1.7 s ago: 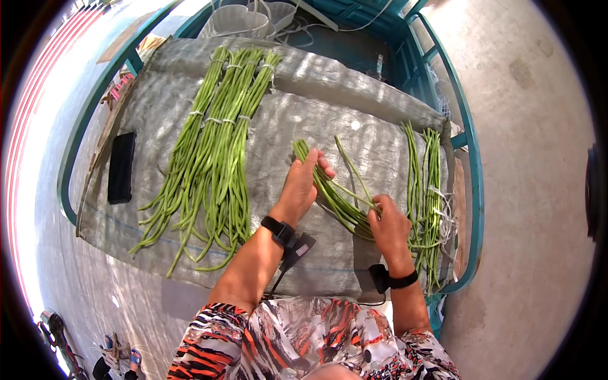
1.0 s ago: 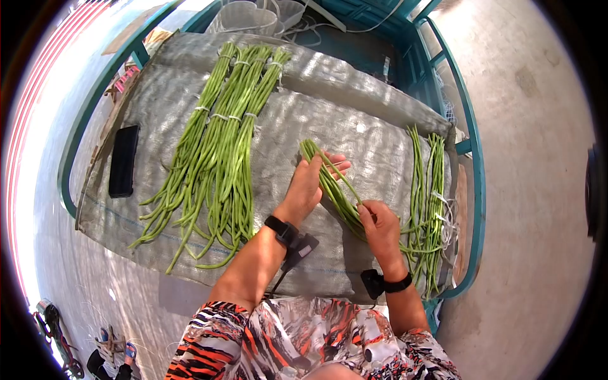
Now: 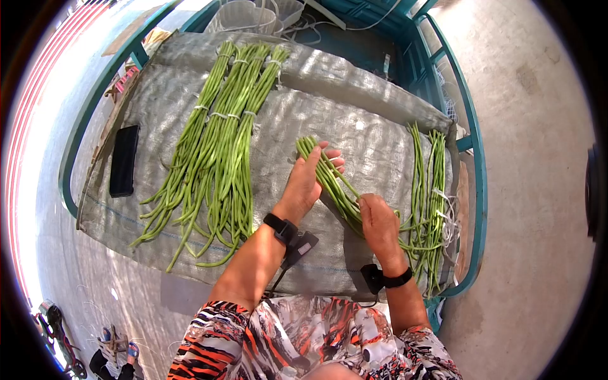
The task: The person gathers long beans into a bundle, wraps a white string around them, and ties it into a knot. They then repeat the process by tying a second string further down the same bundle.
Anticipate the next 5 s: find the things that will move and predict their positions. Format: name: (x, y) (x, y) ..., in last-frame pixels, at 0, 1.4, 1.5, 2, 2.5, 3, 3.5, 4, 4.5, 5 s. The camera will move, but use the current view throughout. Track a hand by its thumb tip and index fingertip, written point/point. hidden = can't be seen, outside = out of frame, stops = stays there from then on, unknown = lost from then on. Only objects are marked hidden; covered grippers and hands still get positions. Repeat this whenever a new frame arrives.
bundle of green long beans: (344, 201) (347, 212) (345, 211) (345, 206) (343, 205) (343, 197) (342, 201) (348, 218) stops
left hand: (317, 147)/(326, 145) (317, 147)/(321, 154) (317, 146)/(322, 152) (316, 147)/(326, 150) (317, 146)/(322, 154) (327, 149)/(330, 145) (333, 152)/(338, 156) (328, 149)/(333, 163) (330, 150)/(335, 165) (329, 150)/(340, 152)
right hand: (364, 202)/(364, 201) (425, 166)/(429, 165) (418, 163)/(420, 163) (359, 205)/(360, 199) (354, 204)/(361, 188) (333, 194)/(337, 180) (327, 200)/(332, 191) (389, 176)/(398, 172) (386, 176)/(387, 171) (365, 214)/(367, 205)

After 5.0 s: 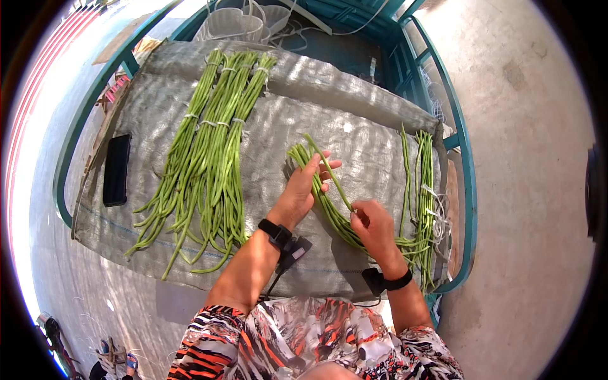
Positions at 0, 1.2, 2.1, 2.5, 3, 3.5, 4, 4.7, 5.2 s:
left hand: (317, 154)/(327, 155) (313, 149)/(316, 164) (310, 152)/(316, 160) (313, 152)/(319, 157) (315, 153)/(324, 153) (319, 152)/(330, 165) (318, 154)/(321, 158) stops
right hand: (355, 215)/(356, 206) (352, 224)/(353, 221) (406, 175)/(412, 174) (397, 174)/(401, 171) (344, 207)/(346, 202) (349, 212)/(350, 207) (366, 198)/(367, 194) (365, 183)/(366, 177) (352, 205)/(353, 196)

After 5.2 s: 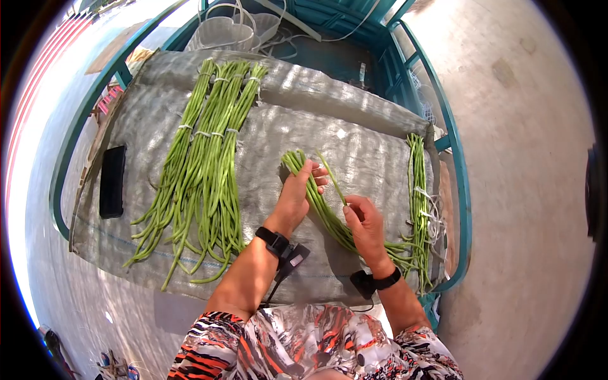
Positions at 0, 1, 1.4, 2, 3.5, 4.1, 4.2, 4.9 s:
bundle of green long beans: (332, 221) (344, 230) (351, 234) (358, 234) (347, 218) (344, 212) stops
white string: hidden hidden (438, 213) (448, 189) (326, 175) (290, 167) (283, 167) (293, 169)
left hand: (308, 160)/(317, 165) (308, 158)/(312, 170) (310, 159)/(312, 170) (307, 159)/(320, 173) (319, 160)/(326, 159) (320, 173)/(320, 167) (314, 177)/(314, 171) (301, 167)/(297, 172)
right hand: (347, 210)/(348, 201) (406, 241)/(408, 237) (437, 221)/(441, 216) (452, 195)/(450, 194) (319, 193)/(316, 170) (312, 186)/(309, 178) (311, 185)/(312, 177) (309, 185)/(317, 168)

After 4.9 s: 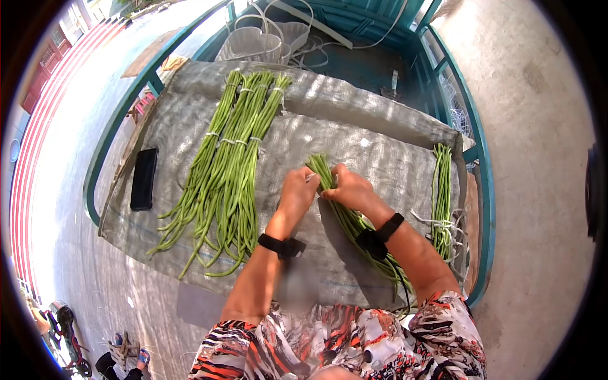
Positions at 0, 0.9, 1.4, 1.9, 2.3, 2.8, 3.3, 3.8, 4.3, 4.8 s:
left hand: (317, 175)/(314, 180) (320, 177)/(320, 174) (326, 175)/(330, 176) (314, 168)/(318, 169) (313, 159)/(309, 166) (320, 178)/(320, 173) (321, 180)/(320, 168) (313, 177)/(312, 173) (316, 186)/(312, 183) (321, 185)/(316, 187)
right hand: (325, 193)/(336, 177) (336, 168)/(338, 166) (325, 157)/(322, 145) (330, 179)/(328, 171) (327, 178)/(328, 175) (328, 177)/(329, 176) (328, 177)/(328, 175) (329, 177)/(328, 175) (329, 167)/(330, 164) (329, 165)/(330, 163)

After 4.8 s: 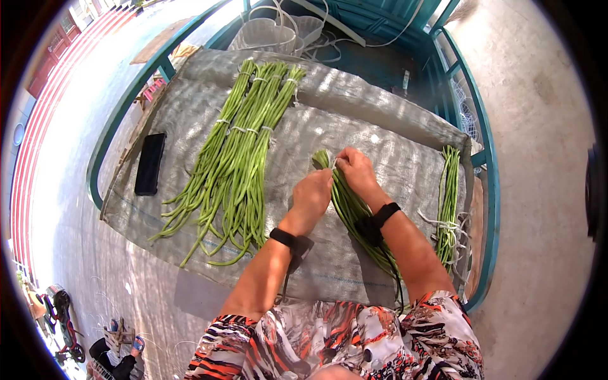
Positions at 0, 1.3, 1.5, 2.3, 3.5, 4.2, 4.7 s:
bundle of green long beans: (351, 209) (351, 209) (351, 209) (362, 217) (361, 227) stops
white string: hidden (479, 226) (493, 227) (379, 195) (374, 199) (372, 205) (373, 232)
left hand: (332, 178)/(326, 180) (333, 242)/(331, 235) (340, 247)/(336, 238) (339, 220)/(346, 217) (362, 243)/(369, 240) (351, 237)/(358, 231) (355, 244)/(361, 230)
right hand: (340, 159)/(341, 157) (484, 230)/(478, 228) (500, 236)/(490, 232) (392, 220)/(393, 225) (375, 229)/(372, 235) (379, 229)/(372, 225) (374, 236)/(363, 231)

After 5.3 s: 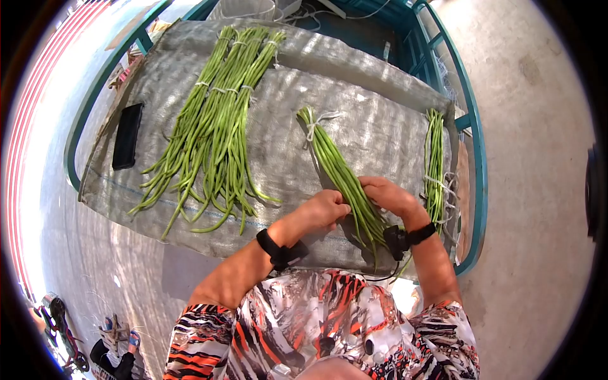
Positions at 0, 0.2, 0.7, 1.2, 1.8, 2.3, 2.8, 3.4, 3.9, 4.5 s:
white string: (359, 192) (358, 191) (350, 189) (358, 187) (362, 187) (357, 188) (352, 185) (340, 182) (353, 193) (355, 192)
left hand: (347, 209)/(346, 213) (350, 207)/(346, 211) (340, 202)/(337, 199) (339, 208)/(345, 200) (342, 206)/(341, 202) (351, 191)/(351, 189) (363, 195)/(362, 192) (353, 187)/(349, 189) (355, 185)/(345, 186) (354, 198)/(353, 188)
right hand: (362, 190)/(349, 190) (362, 190)/(349, 189) (361, 189)/(353, 188) (365, 191)/(359, 187) (372, 185)/(368, 182) (372, 185)/(369, 181) (380, 177)/(382, 160) (368, 198)/(371, 187) (357, 197)/(355, 197) (358, 197)/(361, 196)

